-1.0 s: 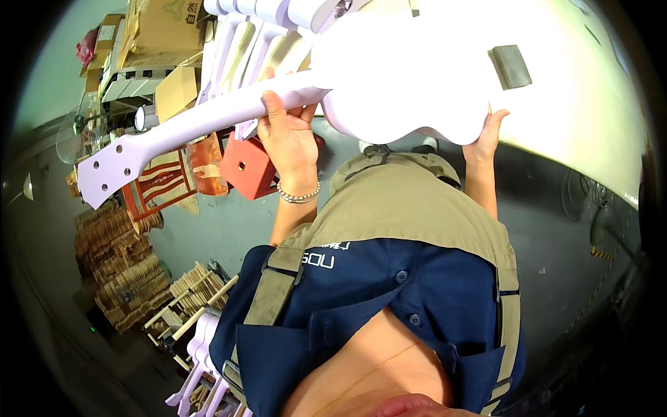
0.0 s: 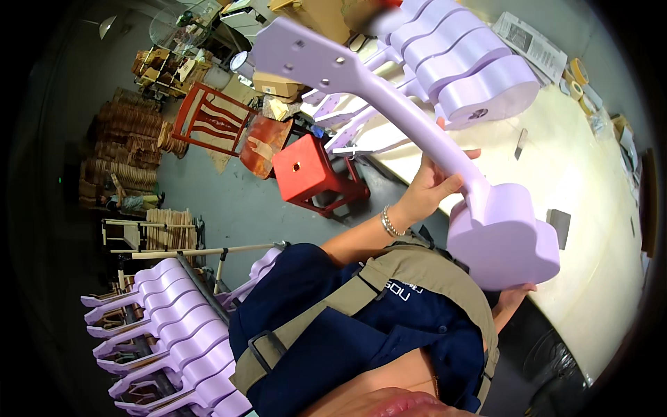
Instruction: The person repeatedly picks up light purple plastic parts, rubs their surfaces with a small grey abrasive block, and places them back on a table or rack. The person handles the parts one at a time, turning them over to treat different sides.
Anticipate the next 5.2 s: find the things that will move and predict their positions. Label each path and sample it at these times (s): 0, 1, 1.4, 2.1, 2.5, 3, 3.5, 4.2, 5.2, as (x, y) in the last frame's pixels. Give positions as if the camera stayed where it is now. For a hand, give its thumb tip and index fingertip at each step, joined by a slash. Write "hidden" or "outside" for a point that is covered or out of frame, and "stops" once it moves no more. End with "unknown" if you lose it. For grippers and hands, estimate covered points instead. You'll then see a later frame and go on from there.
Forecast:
light purple ukulele body with neck: (482, 214) (491, 214) (484, 207) (391, 155) (392, 186) (454, 191) (458, 196) (393, 166) (425, 191)
left hand: (459, 173)/(454, 133) (457, 166)/(468, 138) (470, 174)/(473, 144) (419, 120)/(406, 93) (378, 134)/(402, 119) (374, 156)/(425, 155) (389, 148)/(431, 147) (403, 97)/(405, 79) (276, 181)/(336, 124)
right hand: (519, 268)/(528, 251) (519, 260)/(511, 239) (501, 234)/(476, 220) (504, 233)/(471, 227) (502, 226)/(475, 215) (494, 231)/(480, 217) (491, 232)/(481, 220) (500, 232)/(475, 220) (496, 221)/(465, 214)

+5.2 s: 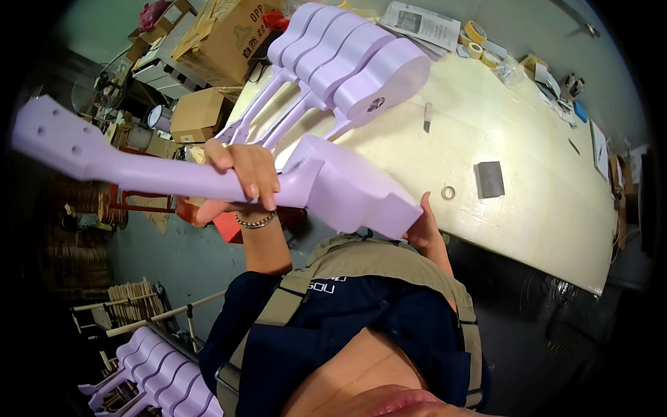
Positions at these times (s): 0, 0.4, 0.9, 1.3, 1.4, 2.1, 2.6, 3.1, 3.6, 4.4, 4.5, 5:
light purple ukulele body with neck: (318, 186) (357, 174) (355, 151) (383, 123) (388, 119) (368, 111) (392, 113) stops
light purple ukulele body with neck: hidden hidden hidden hidden hidden hidden hidden hidden hidden (396, 343) (420, 326) (387, 202)
small metal blade: (427, 117) (427, 117) (430, 113) (470, 135) stops
left hand: (194, 215)/(227, 153) (251, 171)/(267, 167) (278, 193)/(290, 189) (314, 159)/(325, 156) (320, 153)/(331, 150) (303, 134)/(324, 132) (383, 172)/(389, 180) (413, 239)/(410, 247) (395, 280)/(393, 287) (370, 339)/(384, 342) (392, 334)/(401, 335) (313, 130)/(333, 134)
right hand: (423, 194)/(393, 199) (416, 199)/(431, 169) (422, 138)/(421, 121) (458, 149)/(465, 141) (460, 157)/(466, 149) (462, 212)/(466, 205) (430, 275)/(430, 275) (356, 321)/(357, 320) (304, 353)/(303, 349) (384, 347)/(400, 351) (400, 350)/(432, 350) (471, 276)/(459, 253)

